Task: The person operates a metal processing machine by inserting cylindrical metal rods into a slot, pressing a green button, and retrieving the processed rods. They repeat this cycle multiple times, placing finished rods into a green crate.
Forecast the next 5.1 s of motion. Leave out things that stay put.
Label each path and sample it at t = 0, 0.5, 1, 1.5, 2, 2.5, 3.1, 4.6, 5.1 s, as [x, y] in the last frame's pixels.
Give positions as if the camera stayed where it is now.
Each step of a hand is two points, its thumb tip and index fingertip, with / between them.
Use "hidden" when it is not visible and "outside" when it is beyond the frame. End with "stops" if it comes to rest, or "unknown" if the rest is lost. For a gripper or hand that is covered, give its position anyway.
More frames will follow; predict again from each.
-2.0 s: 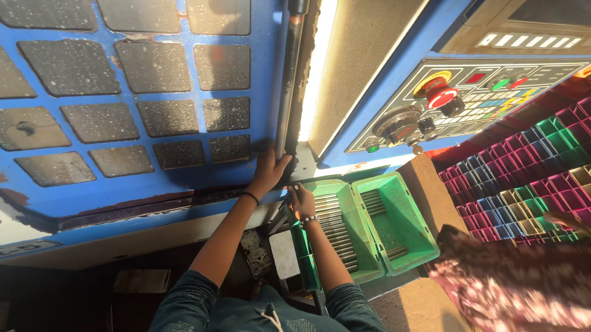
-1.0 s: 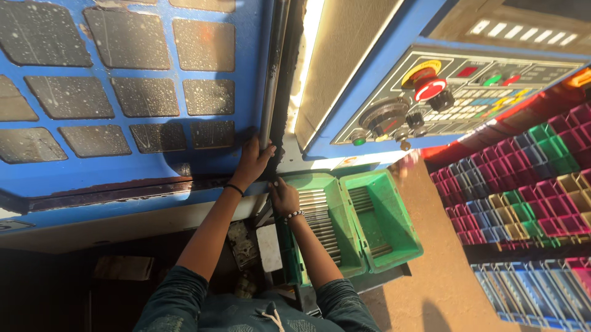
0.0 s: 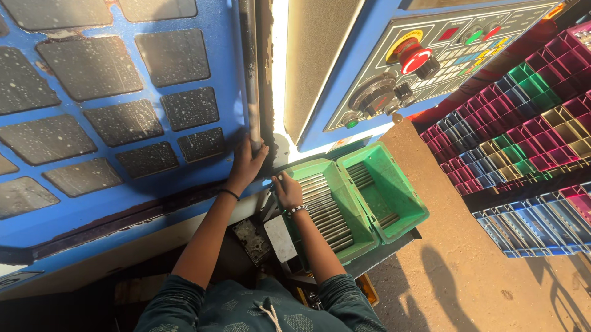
blue sliding machine door with grid windows: [74, 108] [74, 108] [74, 108] [74, 108] [74, 108] [74, 108] [74, 108] [74, 108] outside
left hand: [268, 146]/[261, 141] [267, 143]/[261, 138] [271, 142]/[264, 136] [271, 146]/[264, 136] [271, 148]/[265, 140] [270, 148]/[264, 142] [271, 148]/[264, 141] [278, 140]/[269, 129] [276, 149]/[266, 139]

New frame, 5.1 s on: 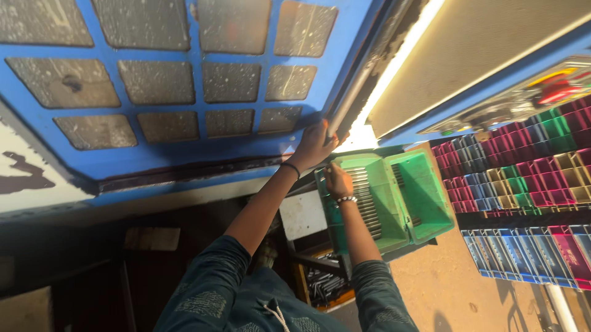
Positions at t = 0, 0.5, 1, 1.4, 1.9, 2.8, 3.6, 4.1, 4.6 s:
blue sliding machine door with grid windows: [139, 57] [126, 65] [101, 71] [82, 89] [29, 111] [42, 116] [22, 134] [13, 146] [18, 146]
cylindrical metal rod: [329, 170] [332, 168] [283, 211] [250, 191] [190, 129] [195, 90] [172, 81] stops
cylindrical metal rod: hidden hidden hidden hidden hidden [194, 83] [180, 94] [183, 105] [178, 110]
left hand: [339, 137]/[331, 125] [297, 148]/[292, 140] [246, 164]/[243, 154] [233, 172]/[229, 169] [152, 164]/[147, 168] [136, 166]/[133, 173] [128, 173]/[131, 181] [118, 173]/[130, 188] [125, 179]/[132, 194]
right hand: [322, 167]/[326, 166] [324, 163]/[330, 165] [299, 184]/[292, 186] [249, 175]/[246, 177] [193, 87]/[180, 93] [225, 68]/[203, 69] [177, 68]/[175, 78] [165, 98]/[187, 79] [158, 124]/[189, 84]

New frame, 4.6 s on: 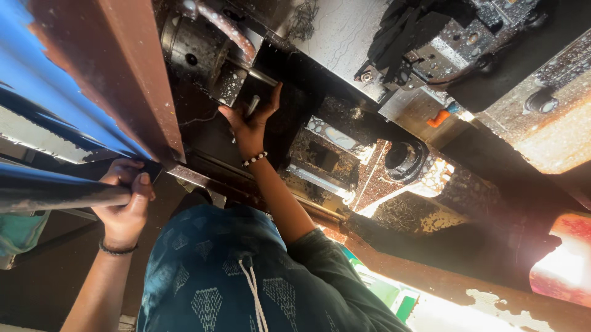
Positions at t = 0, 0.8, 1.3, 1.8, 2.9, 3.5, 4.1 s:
blue sliding machine door with grid windows: [46, 106] [89, 84] [170, 115] [234, 139] [286, 108] [286, 108] hidden
cylindrical metal rod: [251, 106] [272, 110] [321, 305] outside [197, 306] outside outside
left hand: [143, 173]/[138, 195] [152, 139]/[148, 140] unknown
right hand: [221, 108]/[280, 86] [237, 109]/[290, 80] [320, 312]/[341, 281] outside [187, 312]/[193, 299] outside outside

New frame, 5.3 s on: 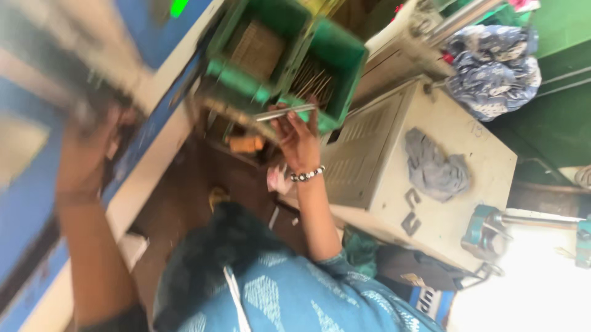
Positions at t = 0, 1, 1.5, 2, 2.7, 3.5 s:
pale blue sliding machine door: [37, 120] outside outside outside outside outside
cylindrical metal rod: hidden [13, 287] outside outside outside outside
cylindrical metal rod: [284, 113] [99, 178] outside outside outside outside
left hand: [111, 110]/[113, 105] [34, 265]/[32, 259] outside/[4, 302] [8, 312]/[8, 306] [6, 312]/[3, 307] [20, 303]/[18, 298]
right hand: [293, 115]/[308, 94] [80, 145]/[67, 143] outside outside outside outside

